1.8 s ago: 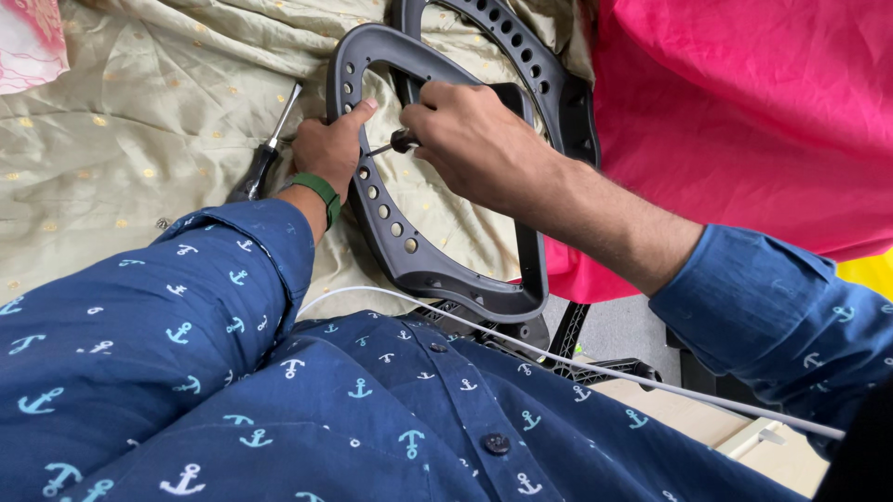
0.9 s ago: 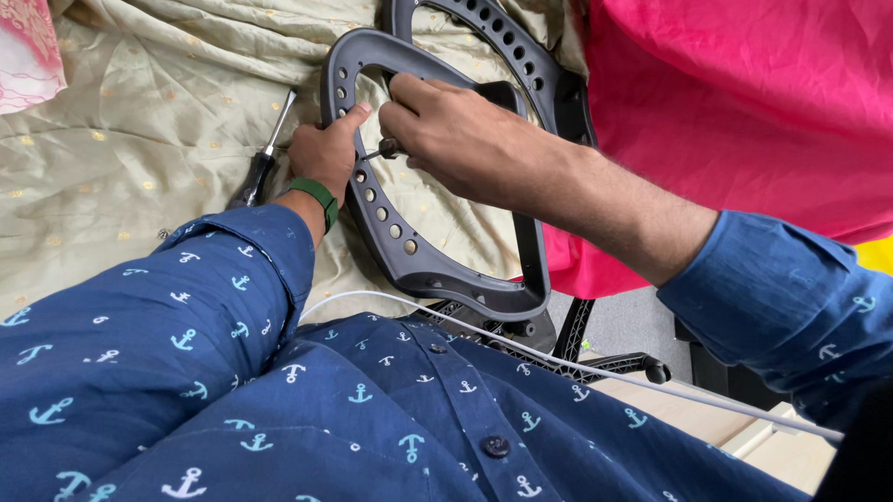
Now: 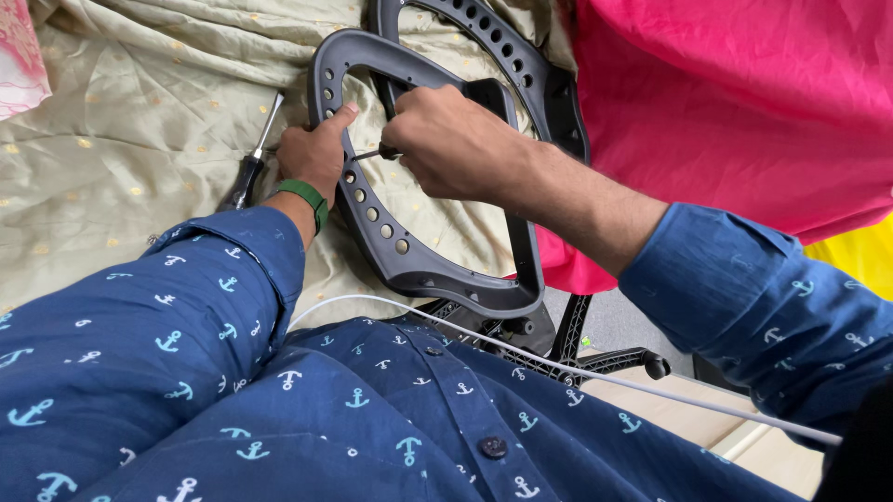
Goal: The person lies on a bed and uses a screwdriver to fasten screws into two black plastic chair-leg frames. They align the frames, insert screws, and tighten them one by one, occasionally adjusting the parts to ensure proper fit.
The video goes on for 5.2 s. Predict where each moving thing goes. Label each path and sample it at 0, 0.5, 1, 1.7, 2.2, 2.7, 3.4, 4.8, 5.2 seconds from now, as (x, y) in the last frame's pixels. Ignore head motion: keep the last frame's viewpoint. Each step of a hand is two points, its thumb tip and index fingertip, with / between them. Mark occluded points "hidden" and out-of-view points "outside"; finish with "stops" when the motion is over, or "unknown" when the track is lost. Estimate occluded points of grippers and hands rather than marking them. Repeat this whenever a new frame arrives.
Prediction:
black plastic chair frame with holes: (373, 213) (374, 215) (372, 213) (361, 214) (328, 211) (303, 118) (290, 120) (302, 112) (310, 110)
screwdriver with slim black handle: (388, 151) (385, 150) (389, 145) (552, 170) (486, 174) (484, 153) (466, 165) (386, 175) (379, 195)
left hand: (353, 105)/(339, 131) (354, 106)/(339, 134) (353, 106)/(340, 131) (347, 105)/(330, 126) (318, 99)/(304, 121) (304, 127)/(305, 133) (316, 192)/(312, 185) (333, 193)/(331, 188) (339, 192)/(337, 189)
right hand: (417, 147)/(414, 148) (406, 147)/(409, 145) (407, 144)/(405, 132) (517, 177)/(529, 182) (465, 187)/(474, 196) (457, 165)/(457, 186) (440, 179)/(442, 193) (372, 192)/(385, 199) (355, 218)/(361, 222)

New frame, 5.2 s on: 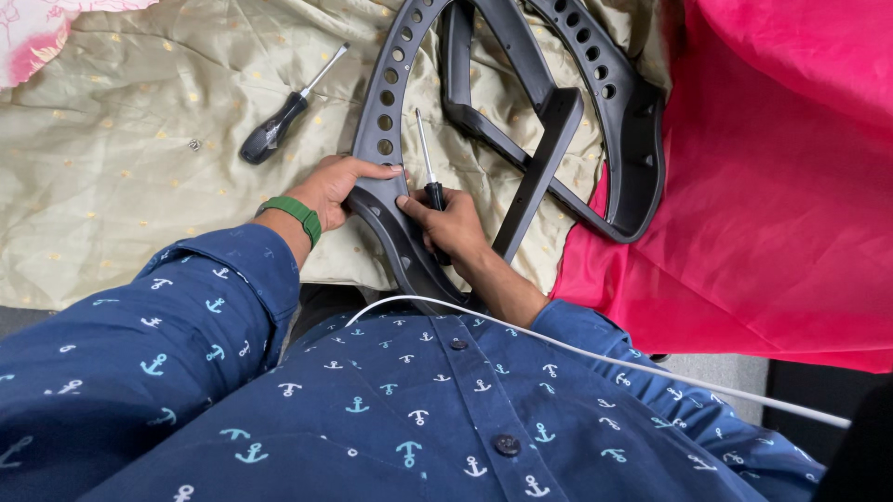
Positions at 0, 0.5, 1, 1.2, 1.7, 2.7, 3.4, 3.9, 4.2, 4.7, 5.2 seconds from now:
black plastic chair frame with holes: (389, 86) (389, 84) (387, 81) (386, 79) (386, 77) (387, 81) (387, 84) (386, 83) (386, 81) (383, 76) (408, 93)
screwdriver with slim black handle: (431, 184) (428, 175) (428, 182) (423, 187) (418, 195) (413, 166) (416, 165) (416, 163) (415, 162) (413, 153) (436, 171)
left hand: (393, 170)/(396, 168) (394, 167)/(395, 162) (395, 163)/(390, 159) (393, 160)/(390, 158) (391, 159)/(387, 156) (393, 155)/(391, 159) (389, 160)/(389, 163) (388, 156)/(386, 160) (389, 155)/(387, 161) (385, 149)/(385, 157) (405, 162)/(404, 172)
right hand: (400, 198)/(407, 206) (401, 195)/(408, 206) (401, 193)/(418, 221) (400, 194)/(427, 228) (396, 194)/(422, 224) (393, 171)/(404, 191) (391, 173)/(394, 189) (390, 172)/(397, 195) (390, 170)/(399, 198) (389, 165)/(398, 191) (411, 177)/(415, 204)

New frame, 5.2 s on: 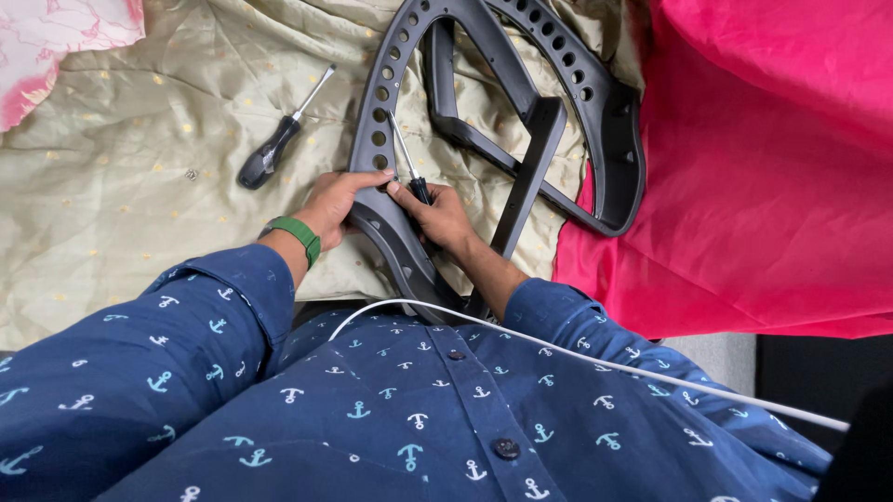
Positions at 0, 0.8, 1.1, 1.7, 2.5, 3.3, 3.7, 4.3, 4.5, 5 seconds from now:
black plastic chair frame with holes: (381, 105) (426, 122) (427, 126) (426, 111) (428, 105) (425, 115) (430, 104) (429, 121) stops
screwdriver with slim black handle: (416, 179) (447, 178) (446, 180) (441, 179) (433, 173) (438, 186) (433, 204) (442, 203) (444, 201) (463, 193)
small metal screw: hidden (247, 188) (253, 192) (318, 191) (398, 188) hidden hidden hidden hidden hidden
left hand: (385, 173)/(384, 183) (251, 197)/(241, 184) (261, 200)/(253, 191) (252, 185)/(252, 181) (390, 188)/(385, 187) (392, 167)/(390, 158) (405, 187)/(382, 150) (398, 174)/(393, 165) (409, 176)/(403, 176) (417, 174)/(428, 179)
right hand: (392, 187)/(399, 213) (425, 180)/(435, 214) (421, 182)/(440, 215) (421, 187)/(441, 208) (410, 184)/(411, 180) (422, 204)/(430, 206) (419, 221)/(429, 224) (425, 213)/(430, 223) (426, 211)/(431, 221) (442, 203)/(445, 208)

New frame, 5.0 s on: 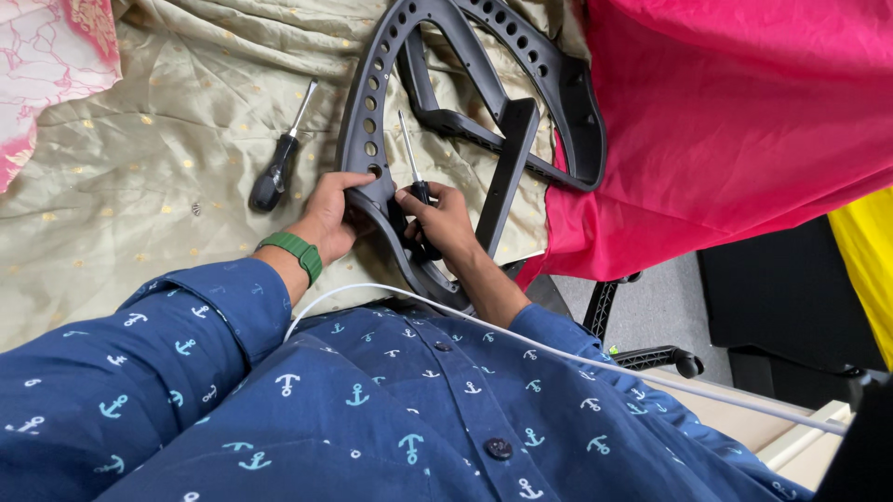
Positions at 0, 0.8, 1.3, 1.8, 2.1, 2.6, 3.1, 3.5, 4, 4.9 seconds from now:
black plastic chair frame with holes: (370, 114) (358, 96) (361, 87) (363, 88) (364, 87) (360, 87) (360, 78) (359, 78) (364, 78) (366, 75)
screwdriver with slim black handle: (417, 183) (404, 192) (407, 180) (438, 165) (433, 177) (434, 177) (406, 189) (389, 192) (378, 194) (386, 182)
left hand: (368, 173)/(379, 176) (336, 135)/(362, 150) (364, 163)/(379, 179) (374, 223)/(368, 214) (375, 245)/(376, 220) (366, 229)/(360, 216) (361, 227)/(353, 216) (363, 225)/(351, 214) (365, 224)/(361, 211) (366, 219)/(358, 208)
right hand: (399, 196)/(402, 201) (381, 201)/(380, 208) (388, 187)/(386, 192) (417, 187)/(415, 187) (413, 203)/(410, 198) (413, 201)/(412, 197) (394, 219)/(393, 213) (382, 222)/(382, 215) (375, 221)/(377, 213) (374, 209)/(376, 207)

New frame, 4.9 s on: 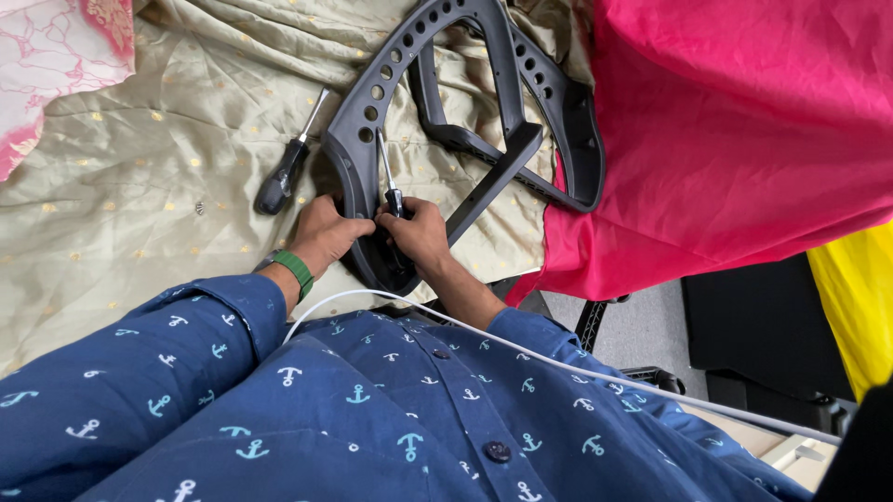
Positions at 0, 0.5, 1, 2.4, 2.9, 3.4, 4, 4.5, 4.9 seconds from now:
screwdriver with slim black handle: (392, 190) (391, 190) (396, 188) (391, 186) (382, 198) (388, 191) (391, 188) (385, 191) (372, 197)
left hand: (371, 225)/(362, 214) (371, 226)/(364, 216) (376, 207)/(363, 220) (362, 172)/(354, 206) (362, 174)/(359, 201) (363, 171)/(358, 198) (365, 168)/(349, 197) (359, 172)/(354, 195) (358, 172)/(355, 197)

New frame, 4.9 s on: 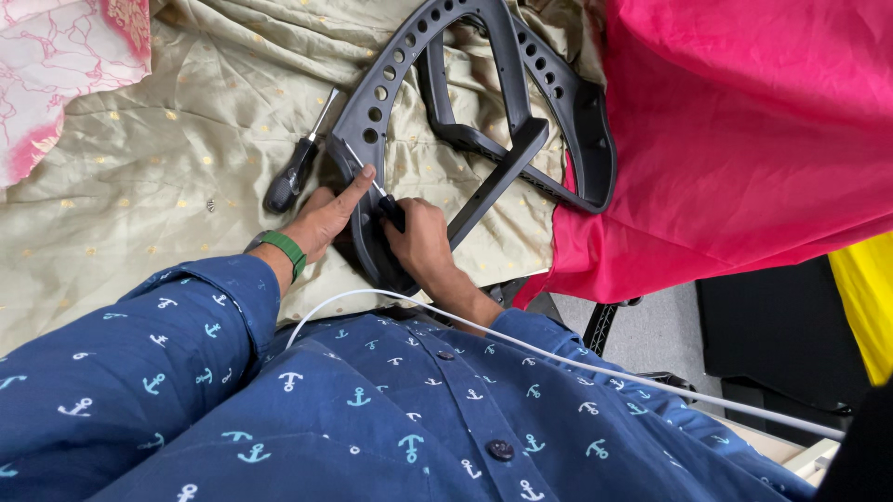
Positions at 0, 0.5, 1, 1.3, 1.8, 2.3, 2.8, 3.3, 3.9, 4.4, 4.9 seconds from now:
screwdriver with slim black handle: (384, 197) (383, 198) (385, 197) (388, 195) (387, 192) (391, 190) (395, 188) (395, 188) (396, 186) (425, 173) (433, 171)
right hand: (385, 220)/(394, 212) (387, 224)/(395, 210) (387, 221)/(397, 211) (386, 218)/(398, 212) (384, 215)/(395, 211) (378, 218)/(395, 209) (383, 217)/(394, 212) (385, 216)/(397, 210) (385, 213)/(396, 207) (407, 194)/(414, 202) (443, 202)/(453, 177)

